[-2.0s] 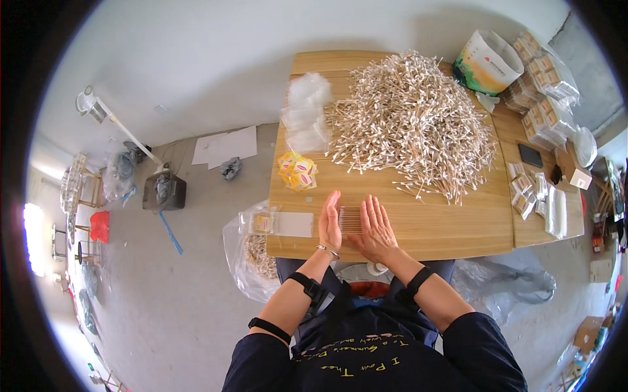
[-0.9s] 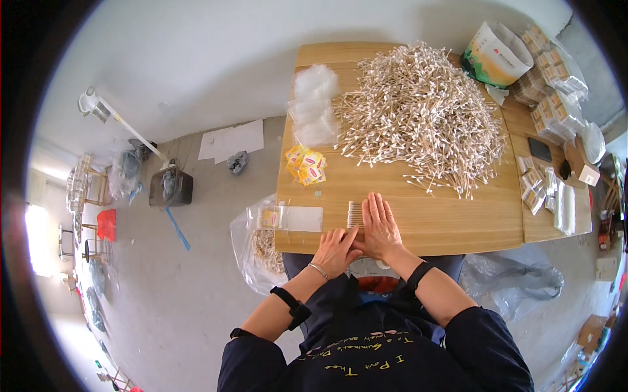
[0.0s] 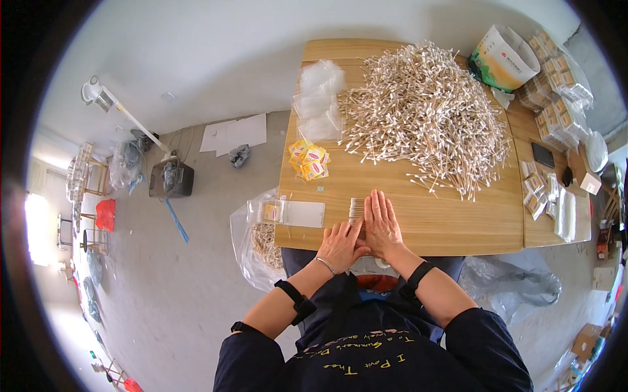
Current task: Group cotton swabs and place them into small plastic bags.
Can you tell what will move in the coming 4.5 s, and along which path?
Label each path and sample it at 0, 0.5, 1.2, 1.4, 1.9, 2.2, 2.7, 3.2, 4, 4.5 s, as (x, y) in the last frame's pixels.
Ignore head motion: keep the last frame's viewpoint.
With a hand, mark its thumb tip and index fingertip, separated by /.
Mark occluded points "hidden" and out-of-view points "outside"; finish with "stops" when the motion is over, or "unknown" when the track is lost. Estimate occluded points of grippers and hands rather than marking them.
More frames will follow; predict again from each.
bunch of cotton swabs: (363, 212) (364, 212) (364, 212) (363, 212) (363, 213) (364, 213) (364, 214) (364, 217) (356, 221) (354, 221)
left hand: (368, 250)/(359, 219) (371, 245)/(359, 214) (374, 239)/(359, 210) (375, 235)/(358, 207) (375, 231)/(357, 204) (375, 231)/(357, 203) (366, 219)/(357, 203) (347, 200)/(345, 191) unknown
right hand: (356, 233)/(370, 198) (360, 230)/(370, 198) (356, 238)/(369, 198) (355, 237)/(369, 198) (357, 233)/(370, 198) (357, 233)/(369, 199) (351, 236)/(369, 198) (346, 238)/(367, 199) (346, 237)/(364, 207) (343, 234)/(361, 205)

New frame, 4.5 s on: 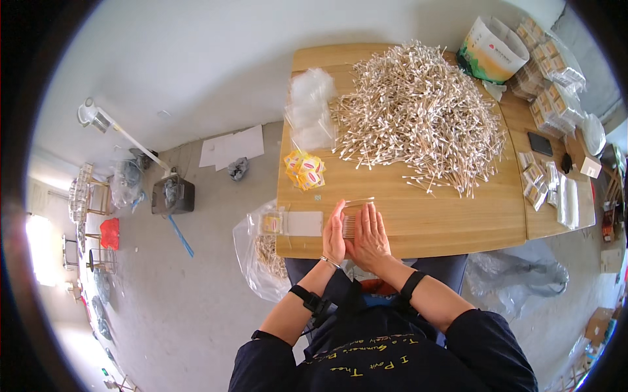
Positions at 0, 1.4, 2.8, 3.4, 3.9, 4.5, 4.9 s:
right hand: (344, 240)/(360, 211) (347, 226)/(350, 201) (365, 217)/(367, 197) (354, 231)/(364, 204) (342, 240)/(356, 210) stops

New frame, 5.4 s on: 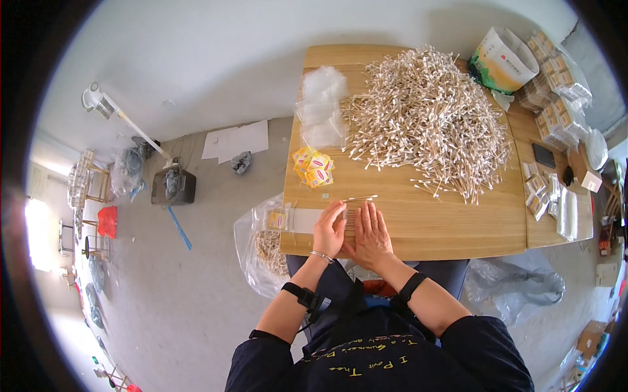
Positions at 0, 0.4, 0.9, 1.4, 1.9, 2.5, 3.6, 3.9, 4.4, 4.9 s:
bunch of cotton swabs: (354, 222) (353, 222) (350, 222) (335, 220) (317, 221) (315, 221) (303, 222) (299, 221) (292, 220) (293, 219)
left hand: (341, 220)/(345, 205) (343, 215)/(342, 200) (338, 211)/(343, 199) (322, 209)/(328, 199) (300, 210)/(308, 199) (298, 212)/(306, 200) (276, 212)/(276, 205) (272, 210)/(279, 202) (266, 210)/(276, 201) (260, 211)/(275, 200)

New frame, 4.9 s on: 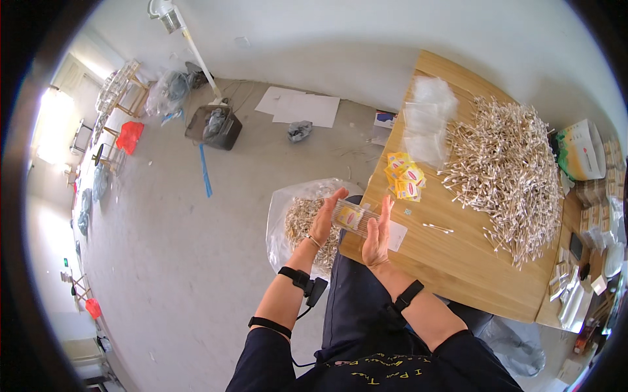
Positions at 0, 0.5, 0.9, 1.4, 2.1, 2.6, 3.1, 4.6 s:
bunch of cotton swabs: (359, 220) (348, 216) (346, 215) hidden hidden hidden hidden hidden
right hand: (370, 219)/(387, 198) (357, 215)/(372, 193) (347, 216)/(364, 193) (431, 229)/(433, 219) (467, 237)/(477, 227) (476, 245)/(481, 232) (459, 245)/(464, 237) (463, 255)/(466, 249)

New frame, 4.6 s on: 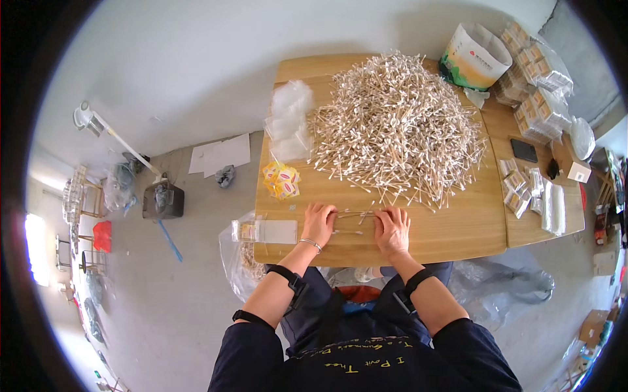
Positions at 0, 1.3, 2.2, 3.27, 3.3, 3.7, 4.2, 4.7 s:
left hand: (333, 213)/(334, 211) (324, 217)/(324, 216) (322, 208)/(319, 209) (345, 235)/(343, 219) (345, 235)/(342, 217) (347, 234)/(333, 204) stops
right hand: (377, 220)/(377, 213) (384, 213)/(385, 211) (385, 215)/(385, 212) (364, 210)/(361, 208) (359, 211)/(356, 209) (368, 195)/(366, 189) (383, 208)/(388, 199) (359, 212)/(359, 209)

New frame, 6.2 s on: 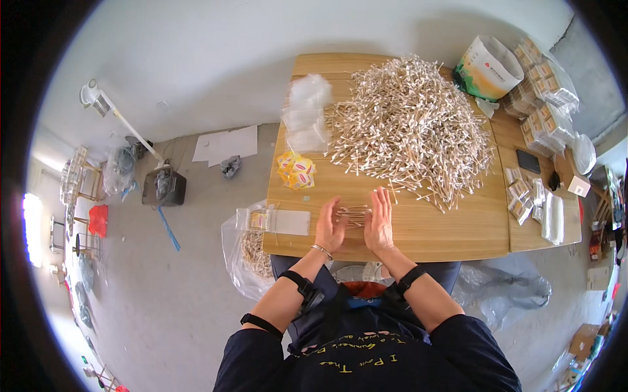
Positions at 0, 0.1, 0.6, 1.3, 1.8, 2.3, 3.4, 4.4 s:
left hand: (347, 219)/(342, 200) (340, 215)/(336, 199) (334, 209)/(335, 197) (336, 212)/(336, 198) (336, 211)/(336, 197) (343, 226)/(341, 203) (333, 222)/(333, 220) (332, 221)/(330, 218)
right hand: (365, 214)/(369, 196) (359, 223)/(361, 203) (357, 223)/(363, 217) (346, 236)/(358, 205) (340, 241)/(356, 208) (354, 235)/(366, 206) (374, 215)/(374, 212) (376, 219)/(373, 215)

